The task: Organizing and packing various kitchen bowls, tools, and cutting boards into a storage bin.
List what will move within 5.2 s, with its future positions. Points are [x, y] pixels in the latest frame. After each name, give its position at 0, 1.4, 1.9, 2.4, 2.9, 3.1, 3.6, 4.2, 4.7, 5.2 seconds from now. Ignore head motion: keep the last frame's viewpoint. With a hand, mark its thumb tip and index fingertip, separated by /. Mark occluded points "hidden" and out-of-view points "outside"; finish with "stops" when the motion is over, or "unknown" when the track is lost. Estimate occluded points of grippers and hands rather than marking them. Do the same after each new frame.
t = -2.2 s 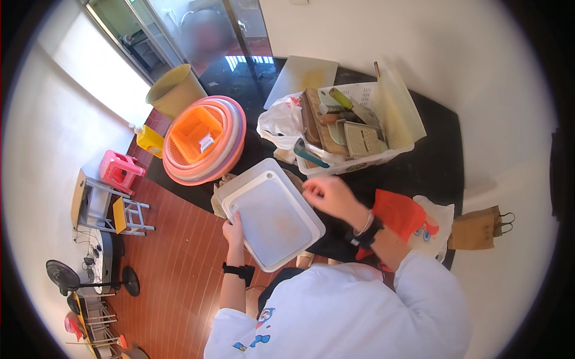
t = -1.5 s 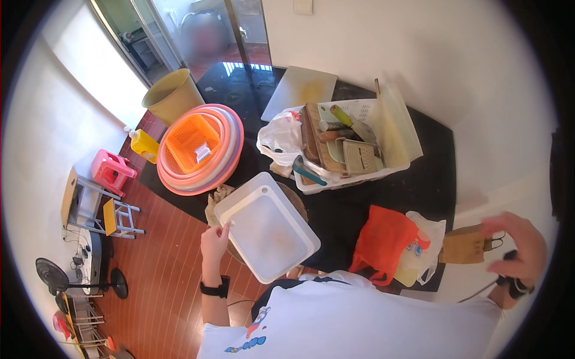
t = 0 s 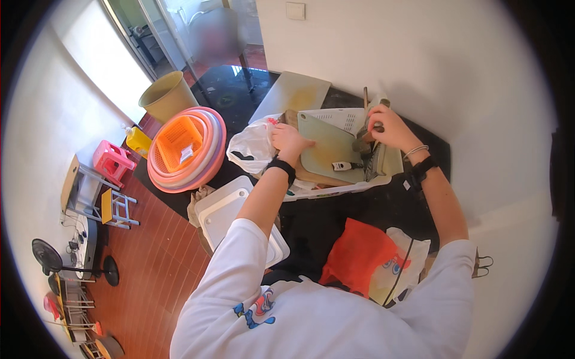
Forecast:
white plastic bag: [252, 147] [295, 154] [304, 147] [319, 165] [266, 142] [234, 101] [233, 67] [264, 106] stops
dark teal mandoline slicer: [283, 179] [283, 179] [283, 179] [283, 179] [283, 179] [283, 179] [283, 179] [298, 159] [289, 149] [300, 234]
dark wooden cutting board: [301, 162] [361, 131] [361, 132] [359, 107] [361, 133] [359, 133] [359, 128] stops
bunch of knives with green and wooden handles: [376, 124] [386, 110] stops
left hand: [314, 142]/[276, 129] [281, 180]/[275, 138] [261, 114]/[271, 111] [260, 208]/[259, 206] [183, 83]/[189, 71] [195, 40]/[199, 32] [213, 81]/[216, 79] [282, 174]/[282, 165] [241, 130]/[242, 127] [265, 220]/[268, 225]
right hand: [374, 131]/[375, 130] [371, 137]/[365, 124] [370, 136]/[365, 126] [366, 134]/[367, 125] [369, 133]/[364, 125] [369, 135]/[364, 128] [369, 138]/[365, 130] [367, 137]/[363, 129] stops

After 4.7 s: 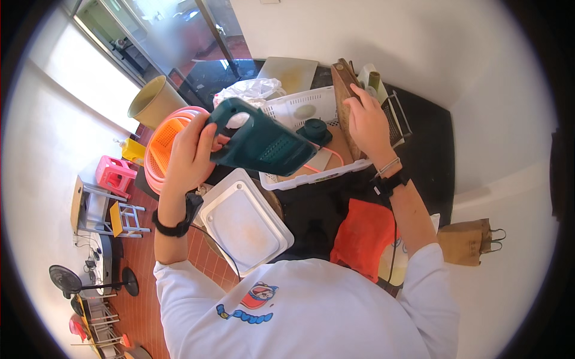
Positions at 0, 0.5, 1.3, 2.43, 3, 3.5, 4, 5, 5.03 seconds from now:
dark teal mandoline slicer: [262, 139] [299, 222] [333, 223] stops
orange-rimmed flat grater: [320, 160] [320, 160] [320, 160] [259, 144] [334, 218] [344, 194] stops
dark teal slicer hand guard: [314, 132] [314, 132] [318, 130] [326, 127] [326, 127] [329, 133] [328, 180] [330, 201] [331, 201]
dark wooden cutting board: [346, 106] [343, 104] [341, 92] [346, 85] [345, 95] [342, 81] [351, 77] [348, 89] [348, 88]
left hand: [214, 126]/[216, 123] [263, 212]/[267, 216] [311, 140]/[307, 136] [250, 165]/[263, 126] [334, 228]/[323, 201] [329, 144]/[320, 117] [317, 204]/[320, 167] [332, 213]/[320, 184] [332, 214]/[322, 184]

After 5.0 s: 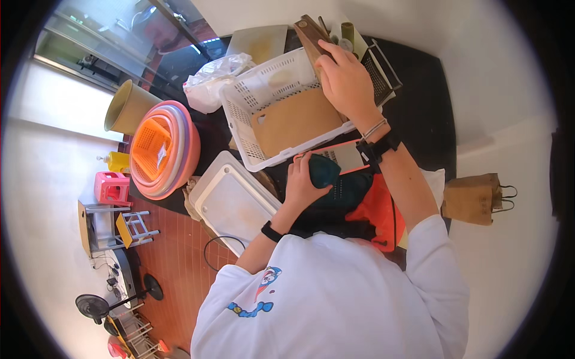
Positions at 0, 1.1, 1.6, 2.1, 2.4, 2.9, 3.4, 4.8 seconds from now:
dark wooden cutting board: [312, 43] [325, 57] [327, 65] [318, 49] [331, 56] stops
tan cutting board: [296, 121] [303, 126] [299, 116] [316, 65] [312, 56] [330, 68] [314, 67] [319, 63]
beige flat grater: hidden hidden hidden [300, 129] [300, 129] [300, 129] [298, 134] [293, 120]
left hand: [328, 183]/[311, 153] [263, 127]/[260, 125] [269, 104]/[266, 109] [300, 45]/[320, 68] [298, 48]/[325, 64] [278, 127]/[276, 119] [279, 134]/[278, 131] [230, 224]/[216, 237]
right hand: [324, 69]/[325, 65] [339, 70]/[333, 64] [348, 63]/[340, 61] [328, 77]/[329, 64] [323, 102]/[322, 84] [343, 107]/[336, 86] [337, 108]/[334, 91] [335, 107]/[326, 90]

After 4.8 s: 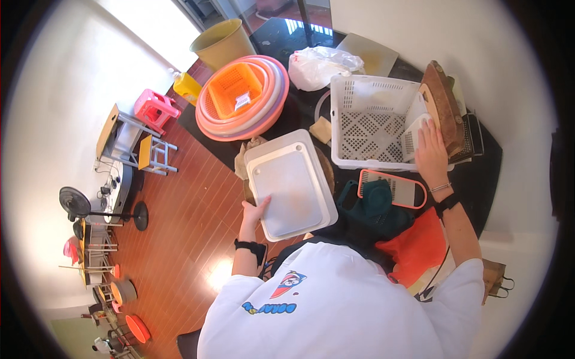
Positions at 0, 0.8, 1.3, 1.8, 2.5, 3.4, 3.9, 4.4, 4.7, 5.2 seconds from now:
stack of white cutting boards: [289, 186] [282, 185] [252, 84] [399, 85] [422, 97] [416, 112] [410, 108] [416, 112] [418, 113] [424, 146]
cream cutting board: hidden hidden [316, 201] [316, 201] [316, 201] [316, 201] [284, 198] [257, 215] [457, 196] [424, 97]
beige flat grater: [411, 140] [412, 143] [432, 143] hidden hidden hidden hidden hidden hidden hidden
left hand: [268, 198]/[244, 203] [261, 203]/[257, 199] [276, 163]/[259, 154] [394, 127]/[388, 124] [411, 146]/[406, 132] [273, 170]/[263, 169] [273, 212]/[254, 220] [242, 233]/[238, 229] [276, 179]/[273, 174] [404, 149]/[400, 122]
right hand: [423, 147]/[422, 130] [413, 147]/[423, 130] [416, 145]/[421, 129] [418, 141]/[422, 125] [425, 80]/[439, 49] [434, 118]/[431, 103] [436, 115]/[430, 103] [431, 115]/[427, 103] [428, 114]/[428, 101] [422, 112]/[434, 88]

